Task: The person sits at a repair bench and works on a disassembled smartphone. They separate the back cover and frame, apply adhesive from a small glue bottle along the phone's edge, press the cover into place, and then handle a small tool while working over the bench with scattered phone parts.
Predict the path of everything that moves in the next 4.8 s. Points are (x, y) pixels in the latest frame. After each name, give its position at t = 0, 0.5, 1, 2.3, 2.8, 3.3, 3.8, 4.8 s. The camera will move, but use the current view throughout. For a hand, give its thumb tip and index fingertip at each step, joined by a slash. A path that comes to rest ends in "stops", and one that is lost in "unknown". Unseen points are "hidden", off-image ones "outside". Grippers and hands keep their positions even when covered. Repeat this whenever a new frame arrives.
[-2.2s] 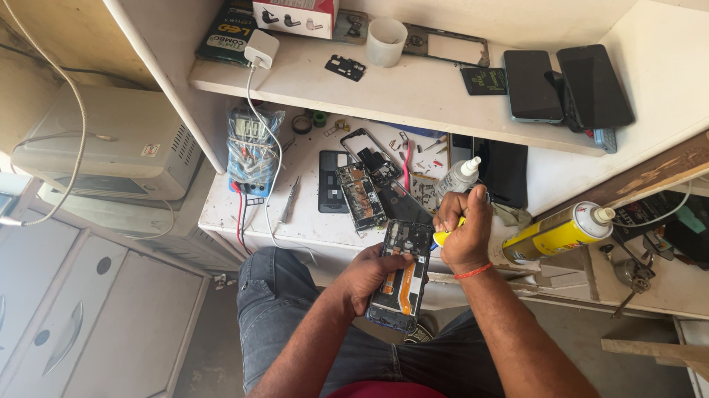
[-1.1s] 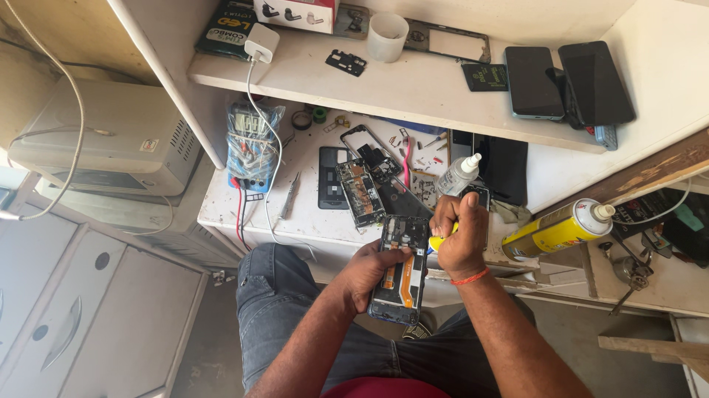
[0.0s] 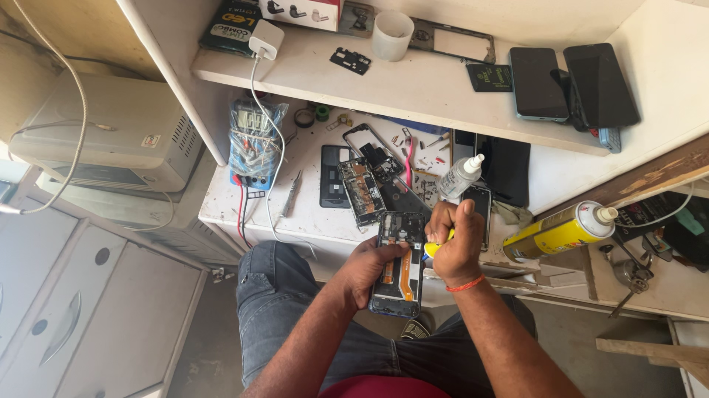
opened blue smartphone frame with orange flex cables: (398, 264) (396, 262) (395, 261) (390, 258) (387, 257) (385, 256) stops
small yellow glue tube with blue nozzle: (438, 244) (436, 248) (434, 254) (429, 264) (425, 267) (425, 271) stops
left hand: (405, 245)/(409, 244) (403, 245)/(406, 243) (400, 244)/(403, 241) (393, 239)/(397, 238) (389, 239)/(393, 239) (386, 238)/(391, 238) (383, 235)/(388, 235) (381, 234)/(386, 234)
right hand: (472, 204)/(449, 240) (470, 207)/(447, 244) (467, 215)/(445, 251) (461, 222)/(441, 258) (456, 225)/(437, 262) (455, 229)/(436, 266) (455, 233)/(435, 270) (448, 234)/(429, 270)

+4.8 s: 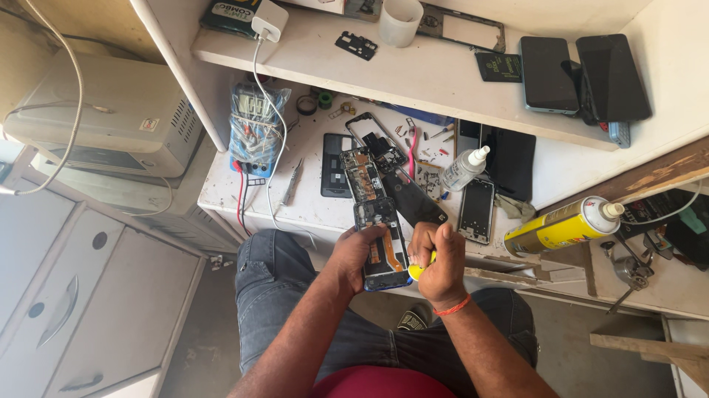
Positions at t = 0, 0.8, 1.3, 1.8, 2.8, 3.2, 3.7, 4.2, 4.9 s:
opened blue smartphone frame with orange flex cables: (382, 244) (384, 245) (382, 242) (381, 242) (380, 235) (385, 240) (392, 239) (366, 225) (375, 226)
small yellow glue tube with blue nozzle: (422, 266) (418, 268) (413, 269) (409, 268) (397, 272) (430, 247) (474, 213) (451, 256) (442, 253)
left hand: (382, 225)/(386, 226) (384, 227)/(386, 226) (382, 222)/(384, 221) (383, 223)/(381, 223) (384, 224)/(380, 224) (384, 225)/(380, 221) (354, 207)/(397, 210) (316, 218)/(360, 199) (341, 213)/(375, 197)
right hand: (450, 226)/(430, 262) (442, 228)/(427, 262) (434, 230)/(424, 261) (429, 229)/(418, 261) (418, 231)/(408, 263) (476, 205)/(444, 239) (519, 187)/(483, 186) (462, 248)/(460, 243) (454, 252)/(448, 244)

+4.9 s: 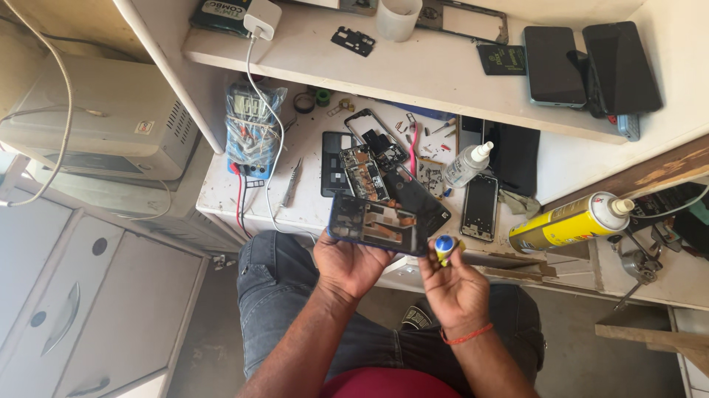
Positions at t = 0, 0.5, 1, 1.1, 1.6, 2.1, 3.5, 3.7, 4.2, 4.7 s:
opened blue smartphone frame with orange flex cables: (377, 226) (396, 226) (399, 247) (394, 239) stops
small yellow glue tube with blue nozzle: (445, 250) (467, 228) (462, 215) (480, 214) (484, 221) (481, 224) (471, 232) stops
left hand: (342, 213)/(376, 197) (362, 214)/(400, 201) (367, 226)/(402, 220) (361, 225)/(399, 219) (354, 224)/(396, 215) (358, 224)/(399, 216) stops
right hand: (458, 250)/(452, 241) (478, 228)/(472, 220) (478, 214)/(473, 207) (487, 212)/(489, 207) (478, 221)/(497, 210) (473, 221)/(494, 213) (462, 230)/(482, 223) stops

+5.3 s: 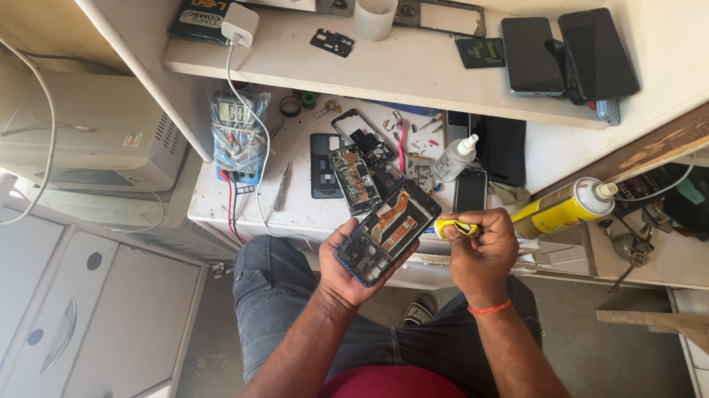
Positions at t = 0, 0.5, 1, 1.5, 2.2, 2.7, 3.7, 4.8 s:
small yellow glue tube with blue nozzle: (455, 229) (450, 232) (446, 235) (438, 241) (423, 251) (418, 256) (407, 264) (403, 265)
right hand: (448, 227)/(467, 219) (443, 229)/(460, 222) (438, 231)/(455, 226) (430, 237)/(446, 232) (418, 246)/(431, 242) (412, 250)/(426, 245) (402, 259)/(414, 254) (397, 259)/(409, 255)

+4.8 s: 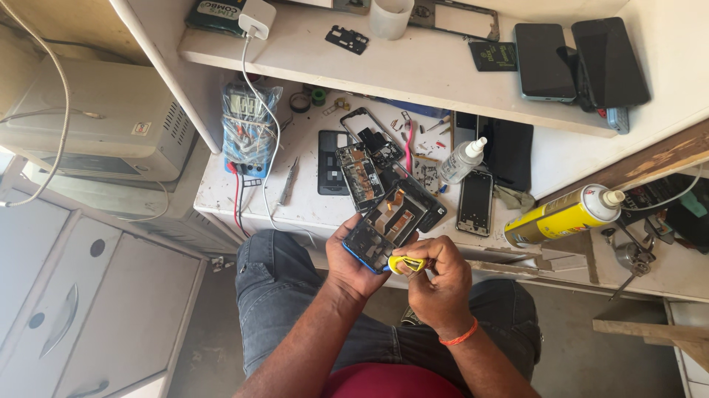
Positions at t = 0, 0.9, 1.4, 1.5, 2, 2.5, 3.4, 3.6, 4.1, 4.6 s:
opened blue smartphone frame with orange flex cables: (385, 229) (386, 230) (384, 230) (384, 230) (369, 230) (339, 217) (350, 178) stops
small yellow glue tube with blue nozzle: (407, 264) (402, 266) (404, 267) (403, 268) (452, 240) (444, 265) (426, 262) (421, 260) (397, 244) (366, 238)
left hand: (361, 214)/(390, 202) (360, 220)/(390, 207) (358, 217)/(392, 206) (358, 216)/(391, 205) (342, 223)/(372, 211) (310, 222)/(335, 202) (266, 197)/(301, 187) (273, 195)/(291, 194) (405, 243)/(399, 236) (363, 223)/(379, 227)
right hand: (401, 258)/(413, 255) (395, 260)/(408, 257) (398, 260)/(409, 260) (399, 260)/(410, 261) (451, 237)/(463, 233) (457, 251)/(447, 251) (446, 259)/(425, 260) (441, 257)/(419, 258) (419, 251)/(401, 251) (438, 212)/(439, 208)

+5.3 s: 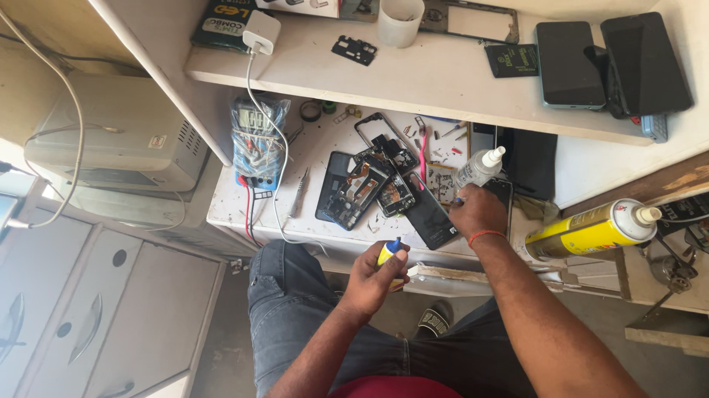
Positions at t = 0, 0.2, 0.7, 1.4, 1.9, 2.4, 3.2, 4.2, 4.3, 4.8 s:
small yellow glue tube with blue nozzle: (391, 261) (391, 261) (413, 266) (411, 260) (385, 269) (376, 266) (364, 264) (366, 267) (368, 267) (368, 261)
small blue glue cap: (456, 202) (469, 197) (439, 266) (460, 236) (471, 222) (460, 202) stops
black phone back cover: (429, 214) (429, 214) (429, 214) (429, 214) (429, 214) (429, 214) (426, 217) (396, 223) stops
left hand: (401, 255)/(407, 254) (398, 257)/(408, 253) (422, 272)/(426, 249) (394, 236)/(416, 231) (379, 240)/(390, 249) (378, 244)/(386, 251) (366, 242)/(374, 252) (367, 246)/(375, 254) (369, 247)/(377, 254) (368, 241)/(376, 248)
right hand: (453, 197)/(456, 189) (465, 196)/(466, 184) (440, 279)/(436, 255) (441, 254)/(425, 259) (473, 201)/(468, 203) (478, 194)/(472, 194) (442, 219)/(451, 214) (441, 219)/(447, 212) (442, 215)/(449, 213) (442, 228)/(449, 232)

